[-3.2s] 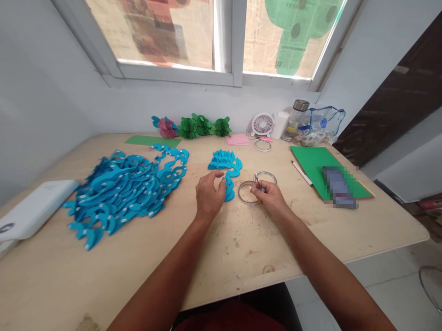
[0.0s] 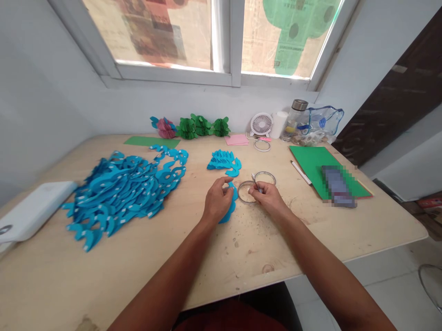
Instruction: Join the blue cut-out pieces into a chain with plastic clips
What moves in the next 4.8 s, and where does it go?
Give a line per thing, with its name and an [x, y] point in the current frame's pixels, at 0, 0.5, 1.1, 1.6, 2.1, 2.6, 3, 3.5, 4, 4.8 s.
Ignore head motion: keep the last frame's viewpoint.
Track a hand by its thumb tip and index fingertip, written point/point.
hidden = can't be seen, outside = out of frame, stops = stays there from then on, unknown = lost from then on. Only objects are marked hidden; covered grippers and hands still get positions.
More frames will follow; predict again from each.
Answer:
small metal scissors: [257, 185] [254, 187] [252, 189] [250, 190] stops
left hand: [231, 190]/[233, 180] [233, 190]/[235, 181] [236, 193]/[239, 184] stops
right hand: [248, 191]/[252, 195] [246, 193]/[249, 197] [245, 195]/[246, 199] [243, 195]/[244, 202] [243, 196]/[245, 201] stops

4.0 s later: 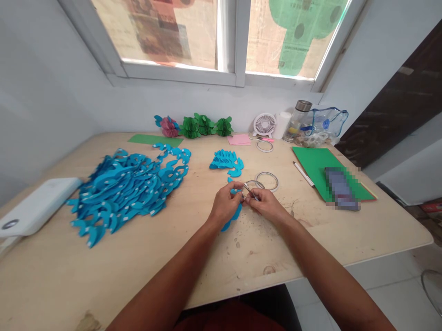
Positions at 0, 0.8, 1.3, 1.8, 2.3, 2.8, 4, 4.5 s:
wavy blue cut-out strip: [235, 214] [234, 214] [234, 214] [234, 215] [233, 216] [231, 218] [228, 223] [228, 224]

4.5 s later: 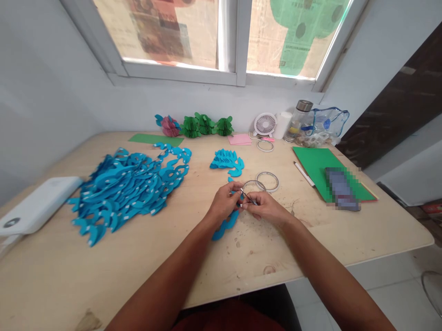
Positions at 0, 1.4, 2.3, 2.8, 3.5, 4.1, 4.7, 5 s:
wavy blue cut-out strip: [228, 223] [224, 228] [224, 228] [224, 228] [224, 228] [224, 228] [223, 231] [229, 236]
left hand: [241, 197]/[245, 188] [241, 197]/[244, 195] [238, 196]/[239, 197] [235, 204]/[232, 212] [237, 211]/[236, 216] [239, 212]/[237, 218] stops
right hand: [241, 207]/[244, 210] [242, 207]/[246, 210] [242, 208]/[243, 211] [243, 208]/[245, 211] [244, 213]/[243, 215] [247, 213]/[245, 216] [244, 217]/[244, 219] [243, 215]/[242, 217]

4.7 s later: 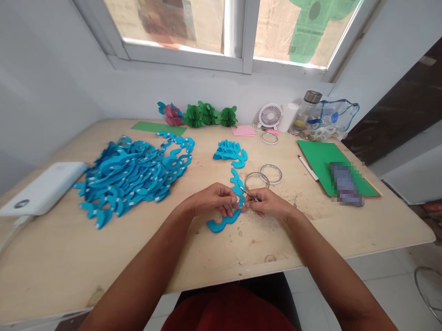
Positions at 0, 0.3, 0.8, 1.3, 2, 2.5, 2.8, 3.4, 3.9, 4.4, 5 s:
small metal scissors: [249, 195] [250, 193] [252, 192] [253, 186] [254, 186] [255, 184] stops
wavy blue cut-out strip: [226, 220] [232, 225] [234, 218] [235, 210] [234, 208] [234, 209] [248, 208] [243, 208] [246, 205] [243, 205] [247, 203]
left hand: [243, 202]/[240, 210] [244, 202]/[241, 209] [241, 198]/[240, 203] [240, 191]/[239, 195] [242, 192]/[242, 196] [242, 190]/[242, 194] [239, 187]/[240, 191] [241, 190]/[243, 189] [238, 185]/[240, 187] [237, 182]/[239, 185] [241, 183]/[242, 184]
right hand: [247, 207]/[246, 209] [246, 206]/[245, 208] [246, 201]/[246, 205] [245, 193]/[250, 197] [245, 192]/[250, 197] [246, 191]/[249, 198] [245, 191]/[251, 197] stops

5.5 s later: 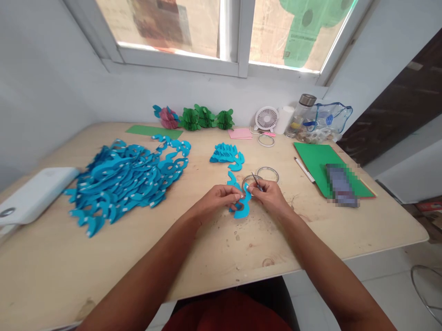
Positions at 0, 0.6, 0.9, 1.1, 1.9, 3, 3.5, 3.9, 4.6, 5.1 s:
left hand: [244, 197]/[246, 200] [247, 202]/[249, 207] [246, 200]/[246, 209] [247, 200]/[245, 212] [246, 199]/[246, 207] [247, 195]/[253, 193] stops

